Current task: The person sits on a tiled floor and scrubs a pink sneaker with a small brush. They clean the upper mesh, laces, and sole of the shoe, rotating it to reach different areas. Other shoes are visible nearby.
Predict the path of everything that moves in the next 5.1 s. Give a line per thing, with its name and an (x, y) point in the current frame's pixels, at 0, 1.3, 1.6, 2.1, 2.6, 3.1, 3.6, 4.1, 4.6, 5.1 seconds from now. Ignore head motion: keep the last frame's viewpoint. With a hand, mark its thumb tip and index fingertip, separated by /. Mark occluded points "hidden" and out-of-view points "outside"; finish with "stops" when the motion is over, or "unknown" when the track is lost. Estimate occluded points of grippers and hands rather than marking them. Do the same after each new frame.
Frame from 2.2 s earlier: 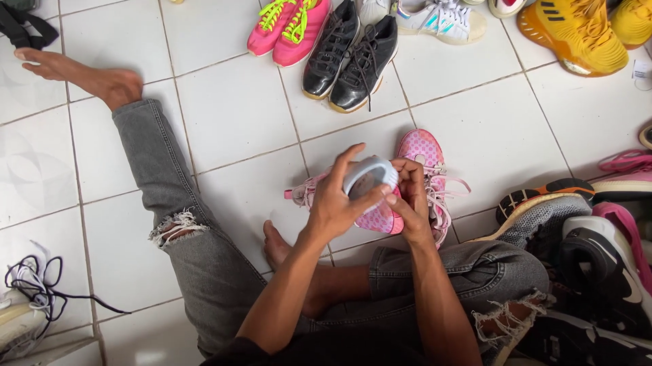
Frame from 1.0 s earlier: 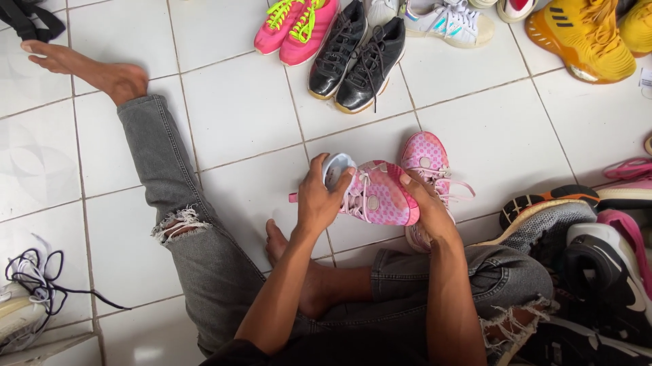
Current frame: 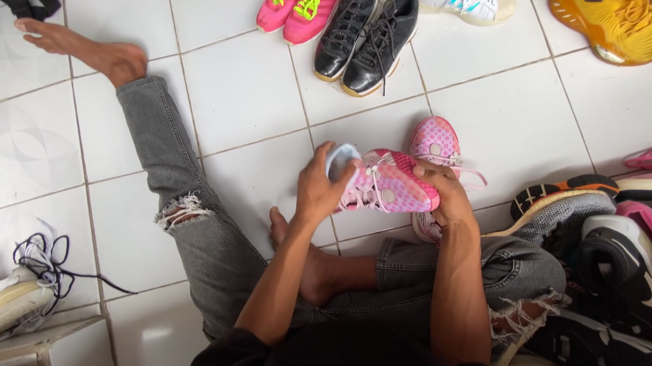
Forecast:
light blue scrub brush: (342, 161) (403, 162) (363, 145) (321, 180) (315, 195) (350, 187) (377, 193) (388, 193) (382, 182) (365, 177)
pink patterned sneaker: (379, 184) (370, 190) (378, 181) (379, 180) (377, 179) (388, 180) (410, 190) (401, 177) (409, 179) (402, 177)
left hand: (355, 162)/(333, 142) (415, 181)/(415, 134) (378, 152)/(360, 122) (332, 173)/(314, 167) (323, 190)/(317, 176) (355, 187)/(339, 148) (393, 202)/(376, 159) (406, 205)/(383, 163) (396, 191)/(374, 154) (381, 179)/(359, 148)
right hand: (412, 173)/(402, 161) (415, 162)/(401, 151) (420, 157)/(394, 144) (493, 148)/(436, 165) (420, 146)/(427, 145) (418, 191)/(415, 141) (462, 192)/(440, 151) (440, 181)/(418, 148) (452, 175)/(428, 143) (445, 168)/(423, 138)

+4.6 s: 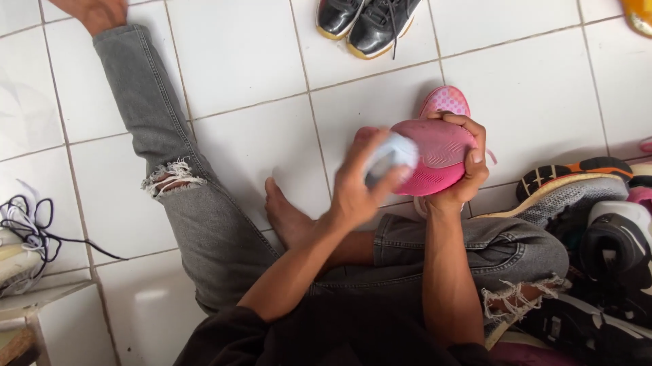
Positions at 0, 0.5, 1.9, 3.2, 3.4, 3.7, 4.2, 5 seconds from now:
light blue scrub brush: (392, 160) (373, 152) (411, 149) (429, 161) (437, 176) (436, 171) (405, 150) (365, 156)
pink patterned sneaker: (423, 158) (415, 155) (423, 167) (420, 167) (403, 147) (412, 156) (424, 168) (421, 159)
left hand: (407, 170)/(385, 128) (391, 156)/(368, 121) (432, 162)/(416, 116) (443, 174)/(444, 131) (460, 198)/(468, 154) (456, 181)/(453, 130) (424, 160)/(402, 115) (375, 151)/(353, 126)
right hand: (472, 156)/(447, 118) (465, 148)/(441, 112) (467, 150)/(426, 121) (453, 149)/(421, 120) (462, 142)/(420, 121) (464, 152)/(428, 126) (470, 149)/(428, 125) (485, 142)/(442, 116)

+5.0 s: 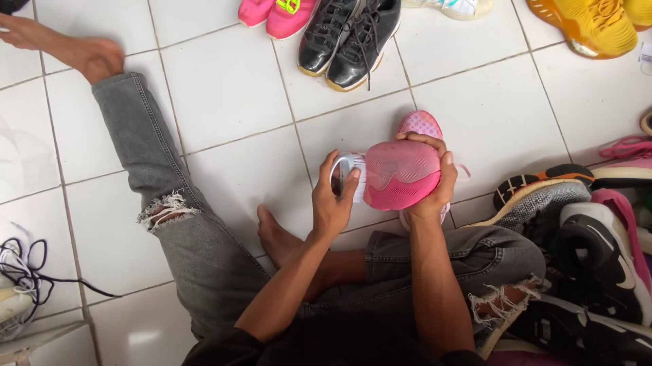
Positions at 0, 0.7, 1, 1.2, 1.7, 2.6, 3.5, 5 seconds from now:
light blue scrub brush: (348, 177) (336, 189) (318, 159) (328, 144) (336, 158) (350, 170) (341, 161) (387, 180)
pink patterned sneaker: (397, 176) (389, 192) (370, 184) (374, 155) (391, 171) (396, 169) (395, 169) (413, 188)
left hand: (357, 172)/(336, 150) (329, 173)/(332, 177) (312, 148)/(310, 145) (325, 135)/(323, 118) (337, 154)/(337, 127) (364, 163)/(342, 145) (355, 157)/(334, 140) (407, 196)/(400, 148)
right hand: (450, 157)/(412, 137) (419, 148)/(402, 141) (389, 177)/(393, 134) (400, 163)/(402, 137) (404, 197)/(419, 148) (441, 163)/(436, 150) (443, 162)/(437, 150) (420, 170)/(415, 156)

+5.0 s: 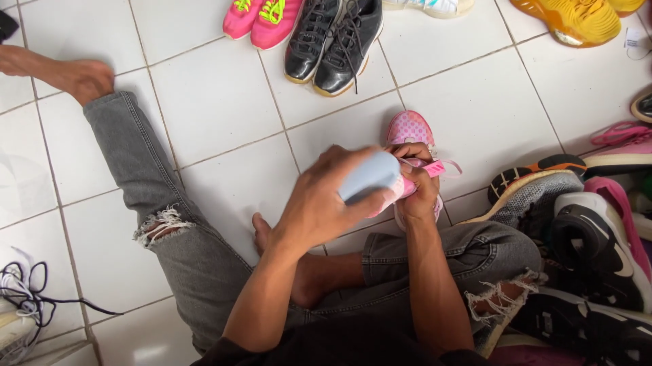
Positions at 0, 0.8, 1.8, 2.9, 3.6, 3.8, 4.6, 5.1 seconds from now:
light blue scrub brush: (370, 180) (336, 180) (335, 177) (339, 175) (353, 170) (366, 174) (326, 171) (310, 168)
pink patterned sneaker: (401, 186) (378, 171) (382, 159) (387, 166) (403, 168) (418, 167) (374, 167) (359, 162)
left hand: (391, 195)/(381, 148) (356, 181)/(330, 145) (344, 173)/(325, 152) (349, 167)/(332, 148) (365, 163)/(349, 145) (376, 167)/(362, 143) (335, 166)/(316, 140) (320, 165)/(299, 140)
right hand: (406, 169)/(401, 154) (410, 157)/(406, 147) (423, 155)/(419, 148) (424, 156)/(417, 145) (444, 160)/(442, 156) (457, 159)/(455, 157) (416, 154)/(403, 146) (396, 151)/(384, 144)

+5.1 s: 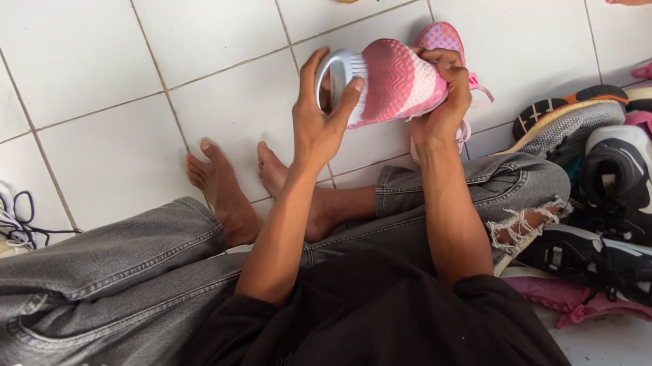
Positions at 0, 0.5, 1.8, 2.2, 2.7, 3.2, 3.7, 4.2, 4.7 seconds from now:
light blue scrub brush: (341, 87) (347, 95) (352, 92) (348, 93) (359, 91) (368, 92) (345, 94) (350, 92) (367, 101)
pink patterned sneaker: (395, 84) (400, 92) (401, 98) (399, 96) (406, 99) (412, 101) (396, 96) (398, 91) (409, 96)
left hand: (356, 83)/(327, 51) (363, 94)/(338, 57) (371, 98)/(338, 52) (365, 94)/(335, 56) (388, 100)/(346, 41) (388, 108)/(359, 48) (366, 88)/(331, 45) (371, 98)/(340, 50) (398, 119)/(369, 52)
right hand: (443, 70)/(428, 62) (442, 78)/(427, 68) (441, 84)/(424, 74) (440, 83)/(425, 74) (435, 79)/(420, 66) (434, 80)/(418, 70) (433, 79)/(419, 67) (435, 74)/(422, 62) (431, 79)/(417, 66)

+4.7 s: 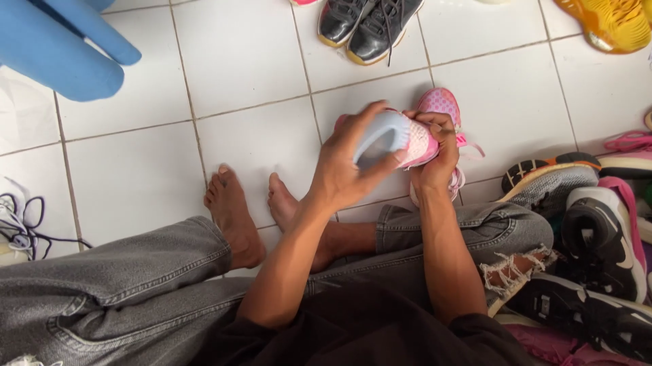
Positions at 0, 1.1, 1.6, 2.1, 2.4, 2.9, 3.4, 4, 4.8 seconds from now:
light blue scrub brush: (382, 139) (356, 125) (361, 133) (348, 134) (342, 137) (338, 135) (335, 138) (344, 135) (326, 152)
pink patterned sneaker: (414, 141) (396, 138) (402, 140) (398, 134) (395, 137) (395, 140) (397, 138) (397, 140) (396, 128)
left hand: (406, 157)/(387, 101) (370, 124)/(344, 90) (381, 133)/(354, 97) (361, 130)/(337, 106) (355, 134)/(332, 111) (350, 128)/(329, 109) (346, 131)/(325, 113) (357, 132)/(335, 106) (336, 142)/(316, 131)
right hand: (433, 129)/(421, 117) (435, 129)/(422, 118) (442, 131)/(426, 118) (447, 125)/(433, 115) (444, 127)/(430, 117) (447, 128)/(432, 119) (450, 131)/(437, 121) (449, 131)/(433, 118) (458, 122)/(447, 121)

